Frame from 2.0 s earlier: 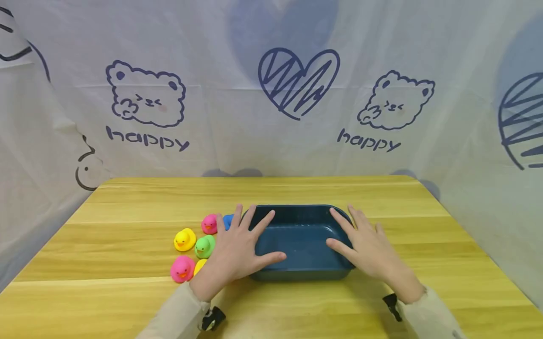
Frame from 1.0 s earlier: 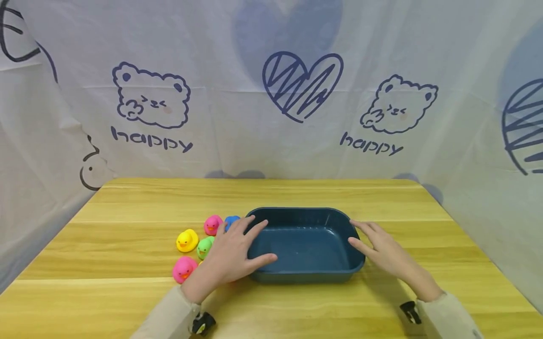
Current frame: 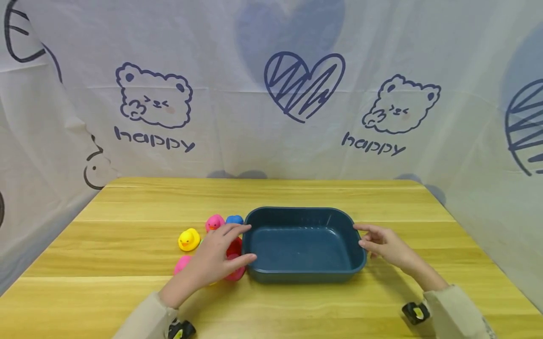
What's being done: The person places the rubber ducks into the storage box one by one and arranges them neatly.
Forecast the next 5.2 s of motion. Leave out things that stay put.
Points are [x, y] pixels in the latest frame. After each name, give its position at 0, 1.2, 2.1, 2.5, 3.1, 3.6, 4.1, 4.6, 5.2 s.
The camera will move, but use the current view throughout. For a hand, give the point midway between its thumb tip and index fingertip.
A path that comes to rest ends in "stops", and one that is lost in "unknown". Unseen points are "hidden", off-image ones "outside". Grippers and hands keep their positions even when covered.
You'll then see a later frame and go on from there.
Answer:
pink rubber duck: [183, 266] [183, 266] [183, 266] [187, 269] [186, 266] [192, 257] [201, 247] [223, 240] [248, 231]
left hand: [253, 238] [211, 243] [194, 259] [193, 261] [190, 259] [195, 252] [209, 244] [230, 237] [252, 229]

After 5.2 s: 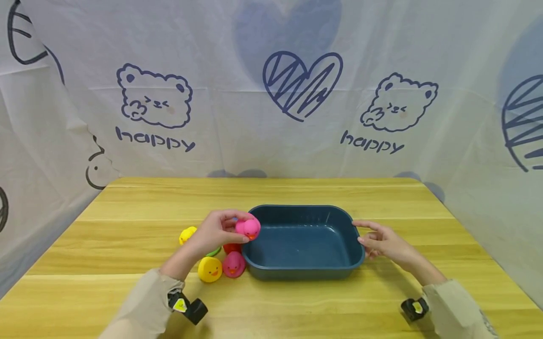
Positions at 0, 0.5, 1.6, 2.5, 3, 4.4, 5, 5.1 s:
pink rubber duck: [248, 228] [271, 222] [319, 211] [331, 215] [330, 226] [332, 234] stops
left hand: [252, 226] [273, 220] [318, 209] [325, 210] [324, 222] [317, 225] [325, 220] [325, 220]

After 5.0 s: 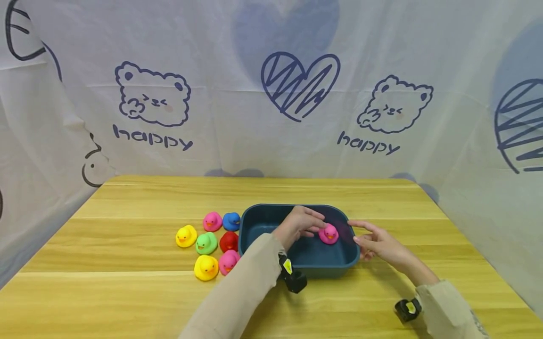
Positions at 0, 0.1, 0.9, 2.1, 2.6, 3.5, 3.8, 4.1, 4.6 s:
left hand: [321, 220] [322, 219] [325, 227] [295, 228] [268, 228] [217, 237] [211, 247] [210, 253] [210, 259]

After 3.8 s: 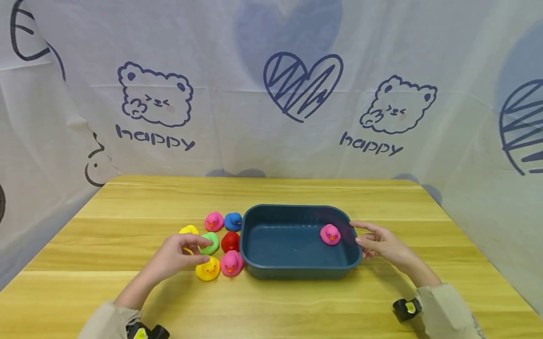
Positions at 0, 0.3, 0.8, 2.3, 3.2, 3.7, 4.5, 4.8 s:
yellow rubber duck: [208, 268] [208, 268] [208, 268] [229, 238] [264, 227] [286, 224] [305, 221] [310, 226]
left hand: [212, 247] [212, 253] [211, 260] [233, 233] [266, 222] [284, 221] [301, 216] [304, 220]

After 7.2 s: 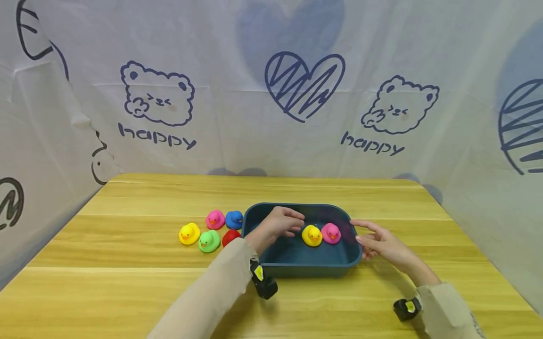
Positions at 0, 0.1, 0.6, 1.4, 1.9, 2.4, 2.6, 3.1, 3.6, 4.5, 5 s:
left hand: [301, 218] [300, 216] [298, 222] [279, 224] [266, 224] [251, 229] [245, 232] [233, 239] [230, 246] [232, 254] [232, 255]

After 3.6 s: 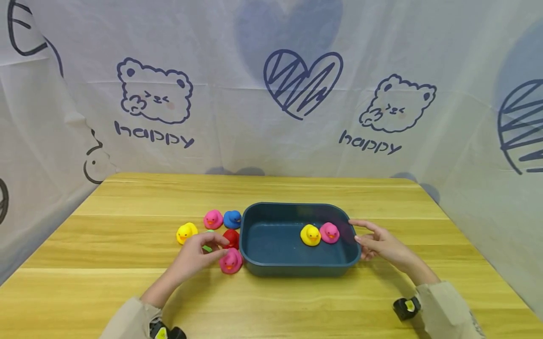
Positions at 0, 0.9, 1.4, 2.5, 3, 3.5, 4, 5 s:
pink rubber duck: [231, 261] [231, 260] [230, 260] [227, 253] [222, 243] [246, 224] [265, 218] [286, 216]
left hand: [230, 244] [231, 252] [231, 254] [229, 249] [226, 240] [250, 223] [265, 218] [284, 214]

